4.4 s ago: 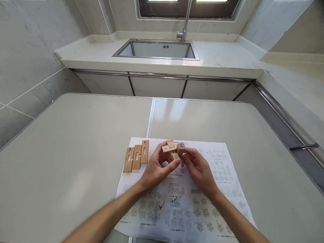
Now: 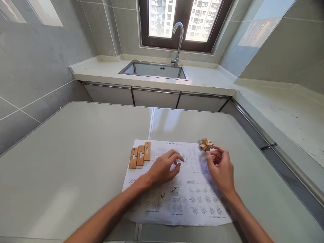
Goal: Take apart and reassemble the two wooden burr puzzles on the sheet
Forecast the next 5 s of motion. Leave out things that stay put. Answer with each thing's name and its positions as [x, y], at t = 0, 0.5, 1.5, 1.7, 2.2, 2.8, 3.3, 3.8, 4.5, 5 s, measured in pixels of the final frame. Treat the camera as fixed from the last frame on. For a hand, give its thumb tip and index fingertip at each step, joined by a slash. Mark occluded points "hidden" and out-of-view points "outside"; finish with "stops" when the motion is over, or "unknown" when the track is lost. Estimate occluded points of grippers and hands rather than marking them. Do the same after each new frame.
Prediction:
flat wooden slat with closed slot: [147, 151] [147, 151] [156, 152] [164, 152] [167, 154] [167, 156] [168, 158] [169, 156] stops
flat wooden slat with narrow side notch: [140, 155] [140, 155] [151, 156] [159, 156] [161, 155] [161, 153] [161, 154] [162, 155] [162, 154] [164, 159]
flat wooden slat with wide side notch: [133, 158] [133, 158] hidden hidden hidden [156, 152] [156, 152] [157, 145] stops
left hand: [179, 164]/[184, 162] [148, 159]/[145, 143] [159, 160]/[160, 142] [167, 161]/[168, 143] [168, 165]/[170, 143] [162, 166]/[164, 143] [162, 167]/[163, 143] [162, 167]/[165, 145] [162, 164]/[162, 152] [163, 165]/[164, 160]
right hand: [206, 152]/[210, 148] [174, 154]/[172, 155] [171, 155]/[169, 156] [173, 152]/[171, 154] [171, 158]/[168, 148] [166, 165]/[164, 148] [166, 166]/[168, 149] [167, 164]/[170, 148] stops

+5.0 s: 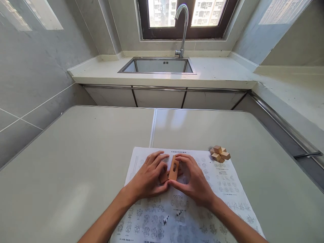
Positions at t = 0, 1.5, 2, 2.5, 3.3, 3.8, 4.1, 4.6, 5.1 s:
flat wooden slat with closed slot: [174, 168] [175, 167] [178, 165] [182, 166] stops
left hand: [167, 180]/[167, 174] [168, 179]/[166, 180] [166, 172]/[171, 174] [166, 166]/[167, 174] [164, 163]/[163, 175] [164, 162]/[161, 174] [163, 162]/[161, 176] [163, 161]/[161, 174] [164, 164]/[162, 176]
right hand: [170, 179]/[175, 160] [171, 178]/[176, 160] [173, 178]/[179, 160] [178, 178]/[184, 159] [181, 182]/[184, 157] [181, 184]/[184, 158] [179, 184]/[183, 160] [177, 184]/[182, 160] [178, 181]/[182, 159]

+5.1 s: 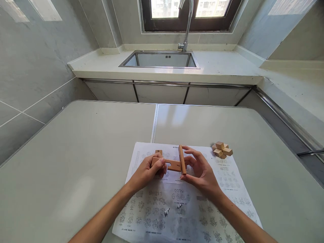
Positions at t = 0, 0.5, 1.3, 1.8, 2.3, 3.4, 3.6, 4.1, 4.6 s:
left hand: [166, 158]/[163, 170] [165, 157]/[162, 168] [165, 156]/[163, 172] [164, 154]/[163, 171] [163, 154]/[162, 171] [163, 153]/[161, 169] [163, 152]/[162, 169] [160, 151]/[162, 168] [163, 150]/[163, 168]

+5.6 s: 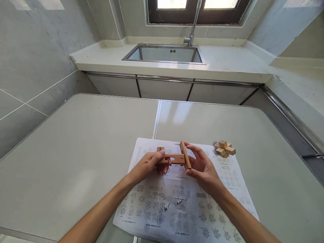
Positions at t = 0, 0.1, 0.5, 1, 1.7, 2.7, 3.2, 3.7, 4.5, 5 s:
flat wooden slat with closed slot: [185, 155] [185, 155] [186, 157] [181, 162] [178, 167] [184, 161] [183, 161] stops
flat wooden slat with narrow side notch: [172, 159] [171, 159] [167, 157] [166, 162] [167, 168] [156, 146] stops
flat wooden slat with wide side notch: [160, 149] [160, 149] [160, 149] [160, 149] [160, 149] [160, 149] [165, 161] [172, 161] stops
left hand: [166, 150]/[169, 167] [166, 150]/[169, 167] [165, 149]/[169, 165] [168, 153]/[172, 171] [172, 157]/[172, 176] [155, 145]/[150, 149] [170, 165]/[161, 161] [171, 163]/[169, 165] [167, 150]/[163, 159] [168, 152]/[163, 161]
right hand: [186, 171]/[187, 148] [187, 171]/[187, 148] [186, 174]/[186, 149] [179, 180]/[183, 153] [176, 185]/[180, 154] [178, 178]/[185, 148] [177, 177]/[184, 148] [178, 175]/[185, 147] stops

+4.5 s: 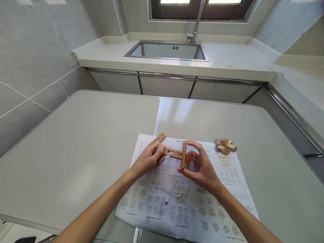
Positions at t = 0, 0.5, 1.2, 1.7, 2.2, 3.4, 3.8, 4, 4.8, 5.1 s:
flat wooden slat with closed slot: [183, 155] [184, 154] [185, 154] [183, 156] [178, 163] [167, 149] [161, 141] [158, 138] [167, 148] [167, 147]
flat wooden slat with narrow side notch: [158, 140] [158, 140] [158, 140] [158, 140] [158, 140] [158, 140] [158, 140] [163, 149] hidden hidden
flat wooden slat with wide side notch: [172, 153] [173, 155] [173, 155] [171, 153] [181, 161] [172, 146] [166, 139] [163, 137] [171, 144] [172, 144]
left hand: [168, 146]/[165, 155] [169, 147]/[164, 156] [169, 148]/[165, 156] [168, 145]/[163, 155] [177, 157]/[174, 165] [164, 144]/[161, 154] unknown
right hand: [178, 168]/[186, 144] [179, 168]/[186, 144] [180, 169]/[187, 144] [179, 173]/[186, 146] [176, 177]/[182, 151] [175, 180]/[182, 145] [177, 174]/[177, 149] [177, 170]/[174, 156] [173, 170]/[167, 154] [172, 173]/[164, 156]

